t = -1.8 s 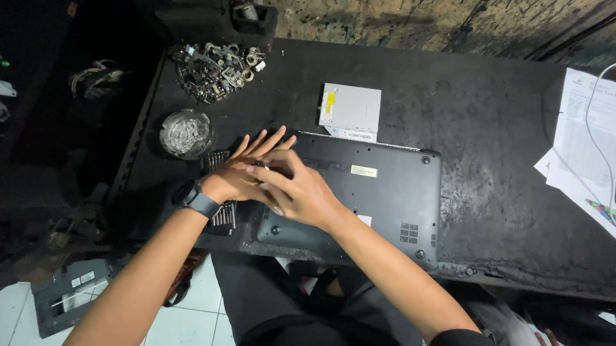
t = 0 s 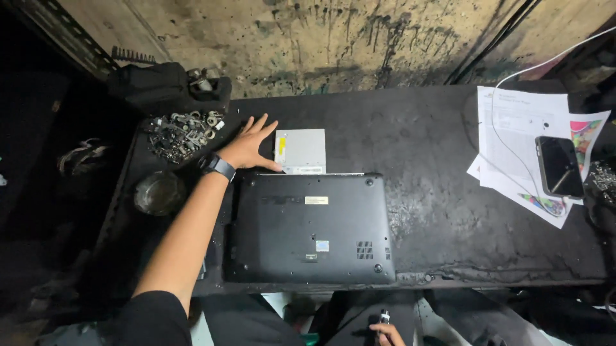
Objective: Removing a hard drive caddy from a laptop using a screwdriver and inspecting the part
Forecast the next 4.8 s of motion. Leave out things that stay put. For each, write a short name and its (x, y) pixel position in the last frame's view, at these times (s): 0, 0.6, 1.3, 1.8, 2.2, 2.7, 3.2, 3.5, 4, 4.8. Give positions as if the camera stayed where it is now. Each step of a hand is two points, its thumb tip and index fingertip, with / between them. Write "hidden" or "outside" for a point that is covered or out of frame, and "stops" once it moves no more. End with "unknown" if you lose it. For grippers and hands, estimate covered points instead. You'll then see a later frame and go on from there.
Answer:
silver drive caddy with yellow label: (300, 151) (302, 146) (293, 138) (320, 226) (344, 253) (346, 250) (345, 249) (346, 247) (341, 228) (343, 253)
black and white screwdriver: (384, 325) (379, 322) (378, 336) (375, 343) (379, 341) (410, 288) (404, 274) (404, 280) (363, 243) (399, 240)
left hand: (278, 170)/(276, 121) (278, 168)/(281, 121) (259, 127)/(265, 124) (324, 237)/(323, 223) (335, 261)/(339, 259) (314, 266)/(334, 249) (314, 263)/(334, 248) (315, 262)/(332, 247) (340, 244)/(334, 234) (350, 259)/(351, 247)
right hand: (382, 334)/(370, 328) (377, 329)/(364, 329) (375, 328)/(365, 330) (372, 334)/(364, 327) (378, 344)/(410, 320) (401, 287)/(452, 297) (399, 272)/(438, 272) (389, 278)/(399, 268) (362, 248)/(378, 247) (392, 244)/(428, 224)

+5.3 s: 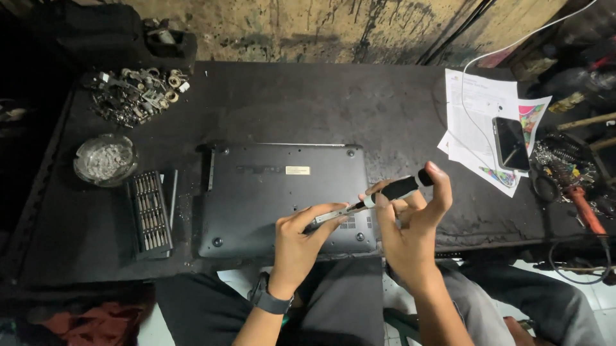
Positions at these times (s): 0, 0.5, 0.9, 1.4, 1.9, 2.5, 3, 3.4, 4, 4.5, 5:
silver drive caddy with yellow label: (333, 215) (330, 215) (330, 217) (331, 208) (331, 210) (332, 210) (332, 211) (331, 206) (316, 191) stops
black and white screwdriver: (393, 190) (376, 198) (377, 193) (379, 188) (380, 185) (386, 184) (388, 182) (404, 172) (402, 178) (396, 186) (387, 200)
left hand: (345, 220)/(346, 207) (345, 217)/(345, 204) (346, 218)/(346, 203) (344, 209)/(345, 196) (346, 216)/(344, 202) (344, 215)/(344, 202) (344, 215)/(344, 201) (343, 210)/(342, 198) (318, 171)/(298, 162) (346, 212)/(344, 203) (269, 162)/(271, 161)
right hand: (382, 200)/(421, 172) (358, 207)/(391, 178) (364, 205)/(396, 169) (360, 202)/(398, 162) (361, 203)/(399, 164) (359, 202)/(404, 164) (367, 197)/(409, 157) (374, 179)/(441, 150) (382, 183)/(433, 158) (379, 191)/(425, 168) (370, 207)/(411, 184)

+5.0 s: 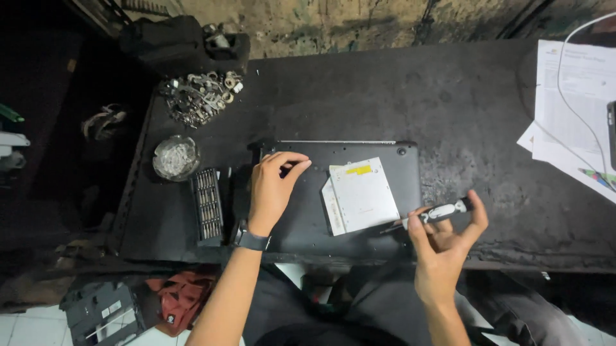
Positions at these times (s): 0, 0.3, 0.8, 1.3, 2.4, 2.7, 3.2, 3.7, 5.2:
silver drive caddy with yellow label: (361, 196) (361, 196) (361, 196) (361, 203) (382, 222) (381, 222) (383, 220) (372, 217) (366, 215)
black and white screwdriver: (436, 212) (433, 215) (399, 208) (406, 218) (451, 231) (448, 230) (418, 245) (401, 233) (397, 214)
left hand: (309, 166)/(311, 164) (311, 168)/(312, 160) (347, 212)/(322, 177) (354, 200)/(332, 180) (358, 240)/(378, 230) (360, 238)/(376, 228) (368, 234)/(376, 226) (370, 228)/(372, 218) (365, 222)/(369, 215)
right hand: (414, 219)/(468, 195) (411, 221)/(463, 195) (383, 219)/(421, 185) (388, 229)/(425, 190) (421, 226)/(499, 221) (417, 223)/(493, 218) (395, 235)/(451, 248) (390, 230)/(417, 241) (376, 221)/(417, 226)

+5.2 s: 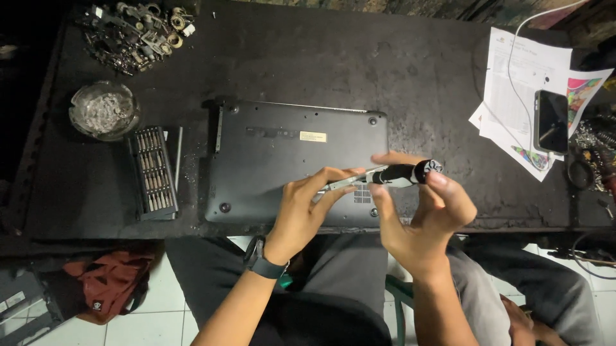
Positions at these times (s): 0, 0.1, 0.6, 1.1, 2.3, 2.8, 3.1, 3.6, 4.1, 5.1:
silver drive caddy with yellow label: (347, 181) (345, 179) (344, 177) (343, 177) (340, 170) stops
black and white screwdriver: (399, 175) (400, 175) (405, 169) (406, 163) (403, 140) (391, 154) (390, 153) (370, 136) (353, 134) (357, 134)
small metal bracket: hidden hidden hidden hidden hidden hidden (350, 136) (269, 154) stops
left hand: (349, 187)/(352, 180) (348, 185)/(353, 171) (349, 185)/(355, 170) (349, 185)/(355, 166) (343, 140)/(336, 129) (349, 134)/(344, 137) (351, 138)/(345, 143) (266, 160)/(261, 161) (259, 155)/(258, 157) (282, 133)/(279, 133)
right hand: (369, 184)/(429, 185) (372, 181)/(434, 184) (372, 172)/(440, 175) (375, 171)/(442, 167) (384, 147)/(436, 127) (378, 162)/(419, 142) (377, 162)/(419, 142) (350, 145)/(401, 121) (337, 148)/(382, 120) (341, 148)/(386, 123)

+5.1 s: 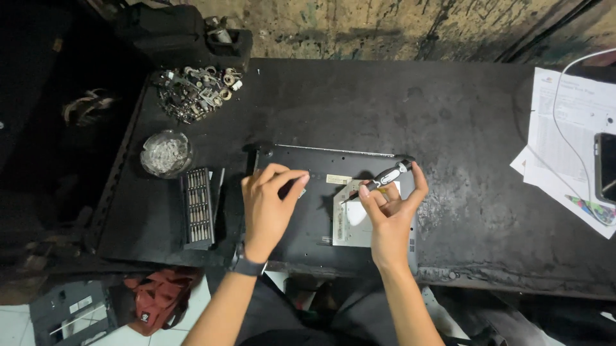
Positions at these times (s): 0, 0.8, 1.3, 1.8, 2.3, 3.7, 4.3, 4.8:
silver drive caddy with yellow label: (366, 213) (366, 213) (366, 213) (366, 213) (371, 212) (360, 228) (360, 233) (364, 234)
black and white screwdriver: (383, 179) (379, 179) (378, 179) (415, 187) (380, 329) (357, 319) stops
left hand: (308, 178)/(306, 177) (327, 303)/(317, 309) unknown
right hand: (367, 192)/(414, 168) (361, 194)/(408, 165) (362, 194)/(411, 166) (387, 191)/(457, 182) outside/(391, 299) (355, 327)/(359, 290) stops

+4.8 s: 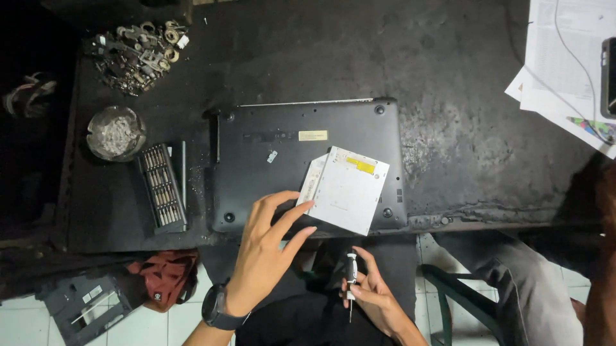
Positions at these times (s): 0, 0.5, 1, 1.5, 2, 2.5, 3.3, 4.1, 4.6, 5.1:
silver drive caddy with yellow label: (345, 189) (345, 189) (345, 189) (347, 191) (346, 193) (343, 196) (333, 200) (350, 184) (351, 179) (350, 179)
left hand: (310, 230)/(310, 205) (307, 234)/(308, 221) (342, 230)/(343, 204) (359, 238)/(379, 173) (357, 236)/(377, 180) (347, 238)/(378, 201) (316, 180)/(324, 157) (347, 182)/(323, 134) (348, 177)/(331, 133) (358, 189)/(357, 157)
right hand: (350, 286)/(352, 248) (351, 285)/(353, 246) (351, 282)/(353, 244) (355, 279)/(355, 242) (354, 283)/(355, 244) (354, 283)/(353, 245) (353, 283)/(355, 246) (353, 281)/(356, 243) (352, 282)/(355, 244) (349, 303)/(352, 257)

